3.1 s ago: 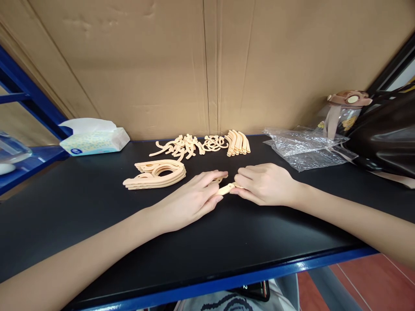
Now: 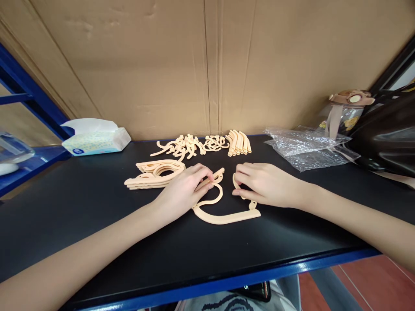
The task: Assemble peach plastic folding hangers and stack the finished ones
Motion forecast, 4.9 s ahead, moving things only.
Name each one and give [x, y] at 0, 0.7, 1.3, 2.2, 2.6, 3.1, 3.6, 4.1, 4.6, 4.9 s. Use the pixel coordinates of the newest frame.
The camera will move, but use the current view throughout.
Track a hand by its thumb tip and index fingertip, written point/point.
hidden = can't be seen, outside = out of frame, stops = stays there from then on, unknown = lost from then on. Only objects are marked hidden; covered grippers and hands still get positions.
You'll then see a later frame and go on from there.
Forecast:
peach folding hanger: [222, 200] [221, 203] [220, 199] [216, 189] [215, 188] [225, 194] [237, 193] [232, 195] [227, 192] [222, 181]
left hand: [213, 183]/[213, 183] [208, 181]/[210, 178] [208, 181]/[211, 180] [202, 178]/[212, 178] [205, 181]/[215, 180] [210, 184]/[218, 181] [221, 200]/[226, 178] [227, 211]/[229, 176] [221, 207]/[224, 174] [216, 194]/[221, 165]
right hand: [235, 193]/[243, 188] [234, 231]/[240, 210] [237, 217]/[236, 209] [233, 196]/[234, 195] [234, 192]/[233, 192] [232, 189]/[232, 185] [232, 187]/[230, 180] [233, 178]/[231, 181] [234, 169]/[233, 172] [235, 172]/[244, 179]

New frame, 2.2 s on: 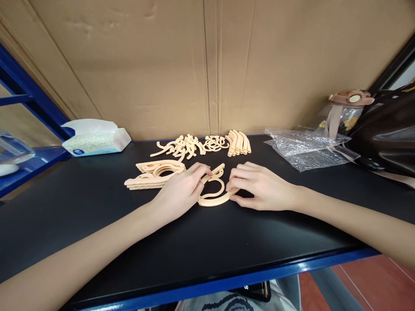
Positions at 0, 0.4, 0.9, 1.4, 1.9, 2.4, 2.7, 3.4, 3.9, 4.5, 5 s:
peach folding hanger: [215, 189] [215, 188] [224, 194] [236, 192] [232, 194] [227, 192] [222, 181] [221, 181] [220, 183] [166, 145] [157, 161]
left hand: [202, 178]/[211, 178] [205, 181]/[214, 180] [209, 184]/[217, 181] [221, 200]/[226, 178] [227, 211]/[228, 176] [220, 207]/[223, 174] [216, 194]/[220, 165] [214, 193]/[219, 166] [216, 197]/[221, 169] [162, 156]/[159, 119] [153, 170]/[158, 143]
right hand: [233, 196]/[233, 195] [234, 192]/[233, 192] [232, 189]/[232, 185] [232, 187]/[230, 180] [233, 178]/[230, 181] [233, 169]/[233, 171] [234, 172]/[243, 178] [235, 175]/[238, 181] [236, 178]/[231, 182] [237, 161]/[231, 178] [235, 170]/[231, 181]

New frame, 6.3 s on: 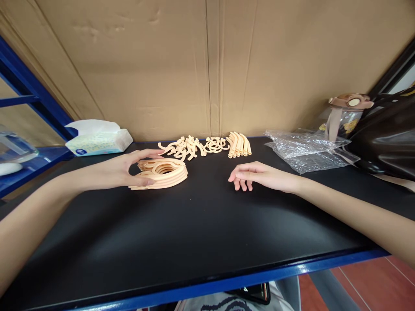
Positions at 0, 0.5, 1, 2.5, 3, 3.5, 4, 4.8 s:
left hand: [156, 178]/[161, 153] [150, 173]/[159, 145] [149, 180]/[154, 145] [149, 185]/[155, 147] [147, 185]/[154, 148] [146, 183]/[150, 148] [144, 185]/[150, 145] [187, 142]/[183, 143]
right hand: [235, 175]/[231, 184] [235, 175]/[231, 184] [235, 176]/[231, 184] [235, 179]/[231, 185] [239, 165]/[238, 169] [245, 160]/[242, 148] [244, 161]/[245, 150] [231, 138]/[242, 136]

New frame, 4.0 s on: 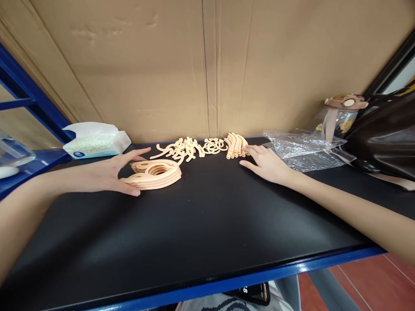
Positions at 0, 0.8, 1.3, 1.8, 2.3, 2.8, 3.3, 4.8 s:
pair of long curved peach hanger arms: hidden hidden [234, 138] [236, 133] [226, 174] [222, 198] stops
short notched peach hanger piece: hidden hidden hidden [190, 143] [202, 138] [212, 171] [214, 175] [217, 172]
left hand: [141, 187]/[147, 147] [184, 144]/[181, 145] [196, 147]/[184, 150] [195, 146]/[184, 147] [205, 139]/[198, 140] [218, 166]/[211, 166] [220, 167]/[216, 168] [211, 175]/[213, 177]
right hand: [241, 162]/[242, 151] [228, 140]/[239, 138] [226, 142]/[232, 140] [230, 137]/[237, 127] [225, 179]/[219, 163] [226, 166]/[220, 158] [224, 170]/[222, 166] [227, 172]/[231, 170]

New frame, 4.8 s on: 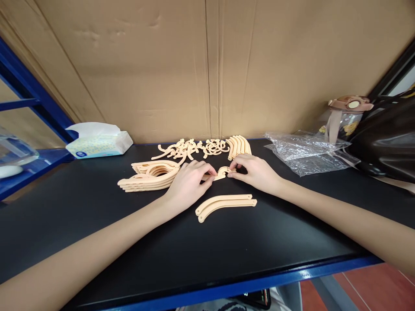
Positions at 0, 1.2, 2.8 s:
peach plastic hanger hook: hidden [223, 146] [276, 193]
right hand: [229, 174]/[233, 172] [227, 148]/[227, 150] [259, 297]/[257, 280]

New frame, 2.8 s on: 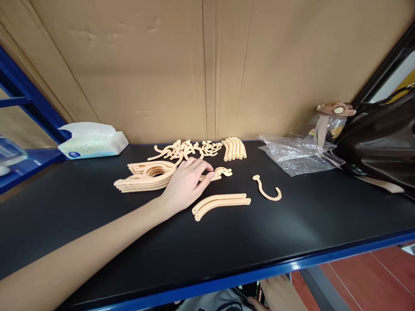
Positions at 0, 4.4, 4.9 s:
right hand: [252, 291]/[251, 276] [244, 290]/[248, 287] unknown

